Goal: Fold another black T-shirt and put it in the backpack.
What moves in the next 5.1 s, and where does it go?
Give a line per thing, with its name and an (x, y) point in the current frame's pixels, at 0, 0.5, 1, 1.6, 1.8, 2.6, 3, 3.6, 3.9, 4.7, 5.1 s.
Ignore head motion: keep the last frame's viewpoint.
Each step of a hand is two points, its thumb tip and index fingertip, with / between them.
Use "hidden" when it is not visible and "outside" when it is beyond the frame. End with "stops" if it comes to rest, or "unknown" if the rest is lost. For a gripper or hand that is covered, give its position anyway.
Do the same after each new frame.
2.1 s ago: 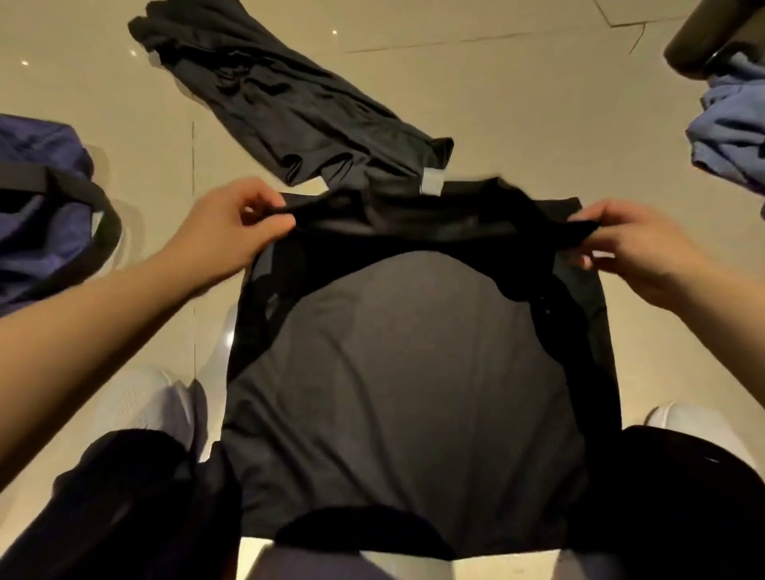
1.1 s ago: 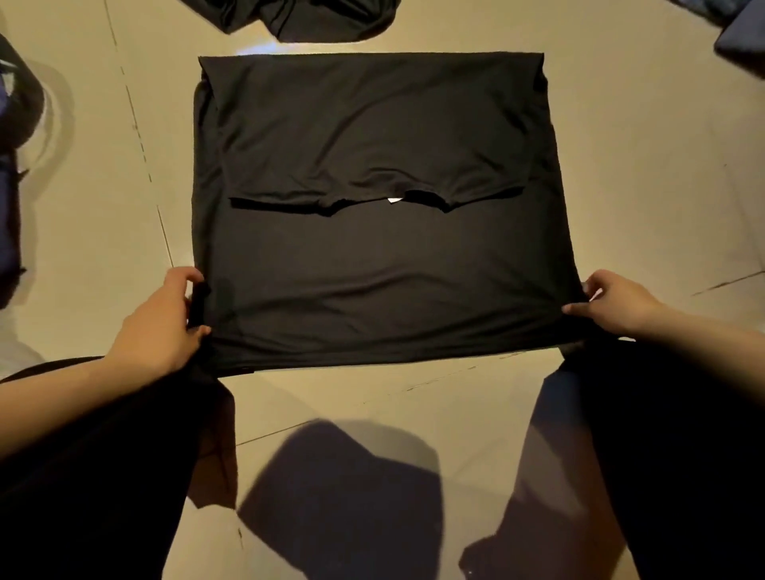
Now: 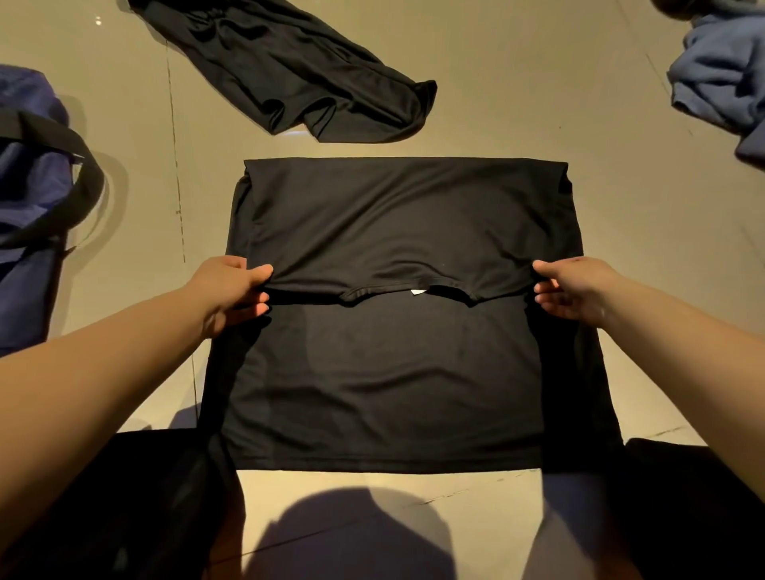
black T-shirt: (409, 313) (406, 328) (406, 333) (404, 331) (406, 330) (405, 331) (405, 331) (395, 330) (393, 333) (416, 338) (405, 308)
left hand: (272, 269)/(261, 273) (252, 361)/(239, 366) (286, 356)/(250, 358) (353, 365)/(346, 380) (346, 366)/(343, 384) (348, 402)/(347, 396) (281, 464)/(326, 427) (370, 416)/(381, 371) (372, 415)/(389, 364) (184, 207)/(179, 212) (230, 207)/(218, 212)
right hand: (530, 265)/(534, 277) (583, 355)/(586, 353) (549, 388)/(585, 398) (398, 412)/(411, 377) (406, 378)/(412, 368) (442, 390)/(427, 382) (472, 455)/(440, 431) (559, 370)/(583, 359) (565, 389)/(582, 373) (307, 328)/(305, 320) (238, 337)/(226, 311)

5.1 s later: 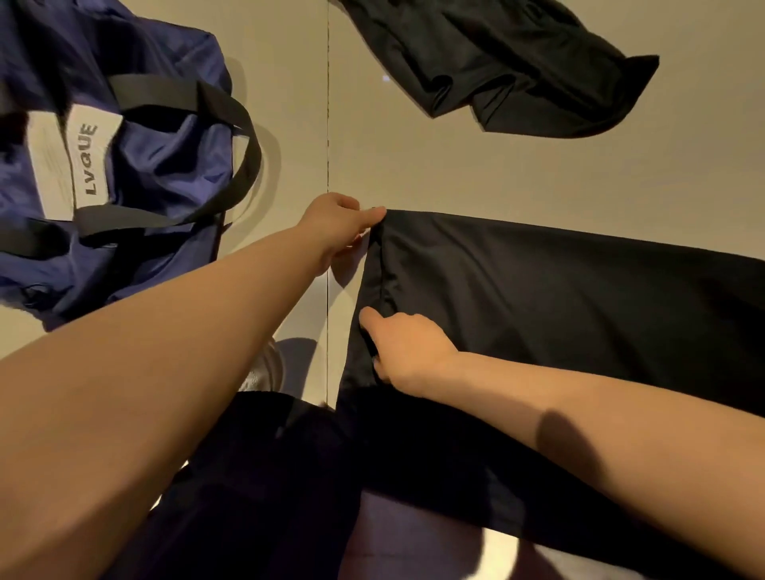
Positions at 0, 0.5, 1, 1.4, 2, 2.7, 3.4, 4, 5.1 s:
black T-shirt: (568, 359) (564, 340) (639, 374) (683, 396) (704, 412) (700, 390) (702, 397) (681, 344) (684, 300)
left hand: (383, 207)/(365, 206) (378, 185)/(373, 189) (440, 166)/(442, 149) (745, 191)/(759, 196) (753, 236)/(745, 238) (665, 255)/(667, 237) (618, 259)/(625, 246) (626, 167)/(618, 156) (542, 408)/(541, 387)
right hand: (375, 349)/(364, 317) (355, 341)/(359, 328) (487, 338)/(493, 302) (718, 379)/(718, 377) outside outside outside outside (736, 469)/(731, 447)

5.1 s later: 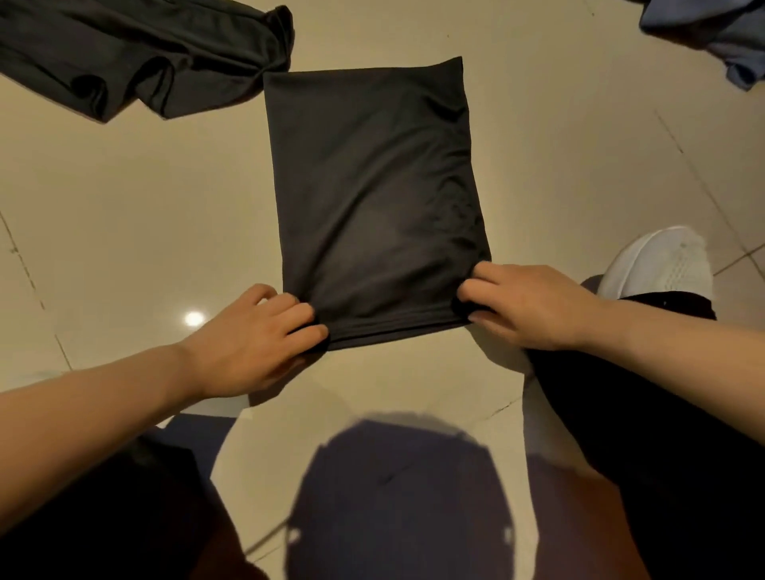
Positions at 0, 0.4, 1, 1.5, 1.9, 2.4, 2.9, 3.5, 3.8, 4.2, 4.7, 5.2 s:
black T-shirt: (377, 203) (377, 215) (400, 286) (394, 241) (394, 233) (391, 216) (393, 203) (324, 198) (300, 181) (326, 181) (333, 197) (493, 151)
left hand: (309, 350)/(314, 331) (266, 360)/(299, 336) (279, 238)/(297, 232) (277, 175)/(289, 179) (305, 197)/(287, 176) (283, 155)/(269, 125) (315, 214)/(299, 162) (266, 214)/(256, 141) (278, 178)/(257, 67) (358, 285)/(395, 226) (316, 325)/(348, 263) (339, 295)/(334, 194)
right hand: (474, 318)/(469, 302) (513, 328)/(499, 321) (504, 250)/(517, 265) (466, 154)/(472, 166) (464, 186)/(463, 169) (474, 157)/(477, 157) (424, 185)/(424, 152) (325, 263)/(332, 154) (307, 239)/(320, 153) (360, 161)/(382, 105) (352, 232)/(341, 180) (479, 184)/(509, 118)

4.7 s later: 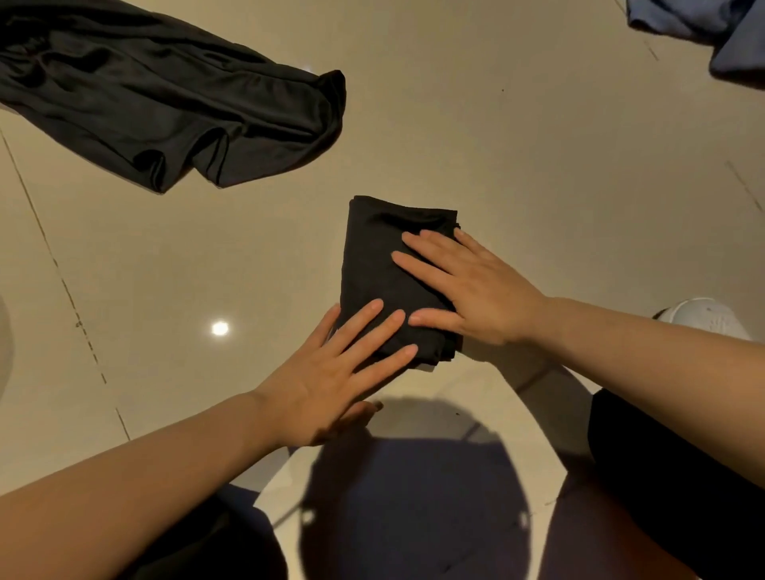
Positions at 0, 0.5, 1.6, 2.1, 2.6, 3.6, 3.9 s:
black T-shirt: (394, 281) (559, 218) hidden hidden hidden (602, 235) (602, 235)
blue duffel bag with black straps: hidden hidden outside outside outside (315, 341) (321, 321)
left hand: (373, 405)/(405, 341) (393, 368)/(388, 264) outside outside outside (321, 399)/(274, 326) (345, 363)/(276, 277)
right hand: (412, 314)/(397, 253) (541, 255)/(573, 185) outside outside outside (497, 380)/(507, 361) (392, 405)/(355, 341)

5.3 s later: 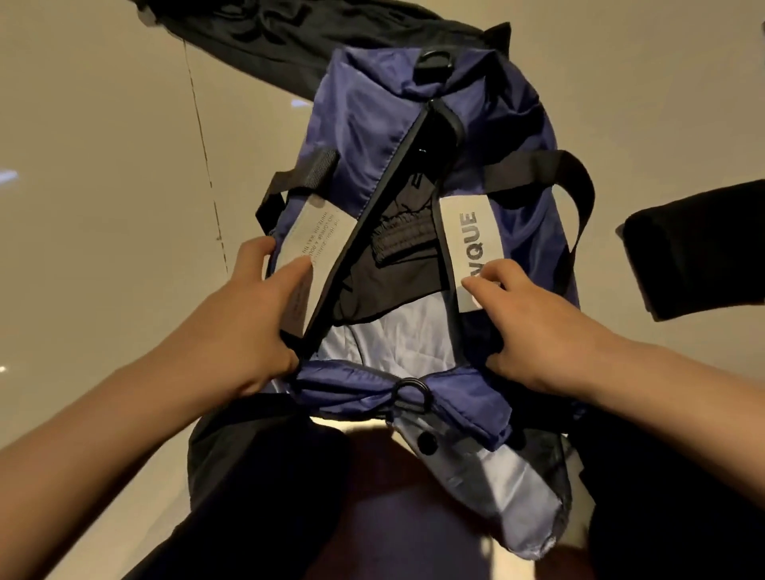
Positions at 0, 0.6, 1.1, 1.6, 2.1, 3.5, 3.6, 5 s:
black T-shirt: (703, 249) (720, 238) (689, 255) (682, 268) (667, 266) (446, 353) (444, 348) (353, 355)
blue duffel bag with black straps: (406, 257) (413, 248) (413, 248) (413, 248) (413, 248) (419, 252) (419, 248) (378, 277)
left hand: (291, 349)/(306, 248) (626, 321)/(616, 273) (637, 346)/(691, 292) (605, 355)/(692, 314) (610, 370)/(687, 313) (389, 326)/(355, 297) (365, 312)/(331, 299) (270, 400)/(250, 268)
right hand: (490, 347)/(467, 288) (709, 255)/(740, 226) (719, 293)/(722, 270) (688, 294)/(709, 246) (679, 281)/(704, 241) (402, 335)/(400, 302) (405, 323)/(399, 286) (298, 386)/(295, 283)

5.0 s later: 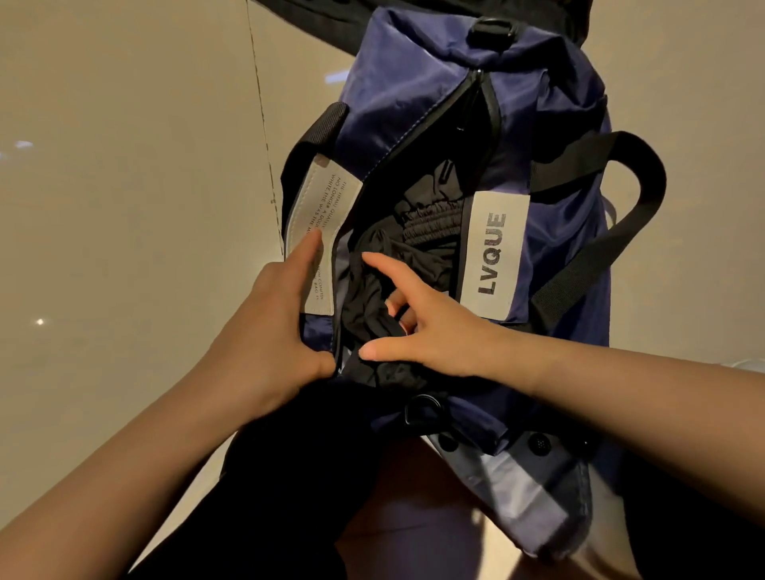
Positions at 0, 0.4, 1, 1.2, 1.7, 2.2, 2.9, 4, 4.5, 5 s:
black T-shirt: (412, 323) (452, 330) (450, 310) (454, 314) (460, 270) (458, 299) (444, 294) (435, 290) (469, 315) (520, 308)
blue duffel bag with black straps: (448, 245) (449, 246) (446, 246) (446, 250) (460, 230) (450, 234) (439, 228) (440, 230) (466, 233) (501, 228)
left hand: (332, 360)/(320, 225) (345, 357)/(332, 228) (328, 359)/(316, 226) (338, 355)/(329, 223) (314, 350)/(321, 205) (303, 328)/(300, 187) (281, 325)/(284, 179) (277, 328)/(278, 175) (390, 348)/(364, 217) (476, 343)/(468, 229)
right hand: (358, 348)/(359, 246) (511, 354)/(522, 264) (363, 372)/(359, 294) (359, 362)/(355, 283) (351, 295)/(383, 231) (364, 354)/(360, 266) (334, 326)/(352, 233) (323, 333)/(341, 239) (498, 328)/(503, 246) (540, 296)/(570, 247)

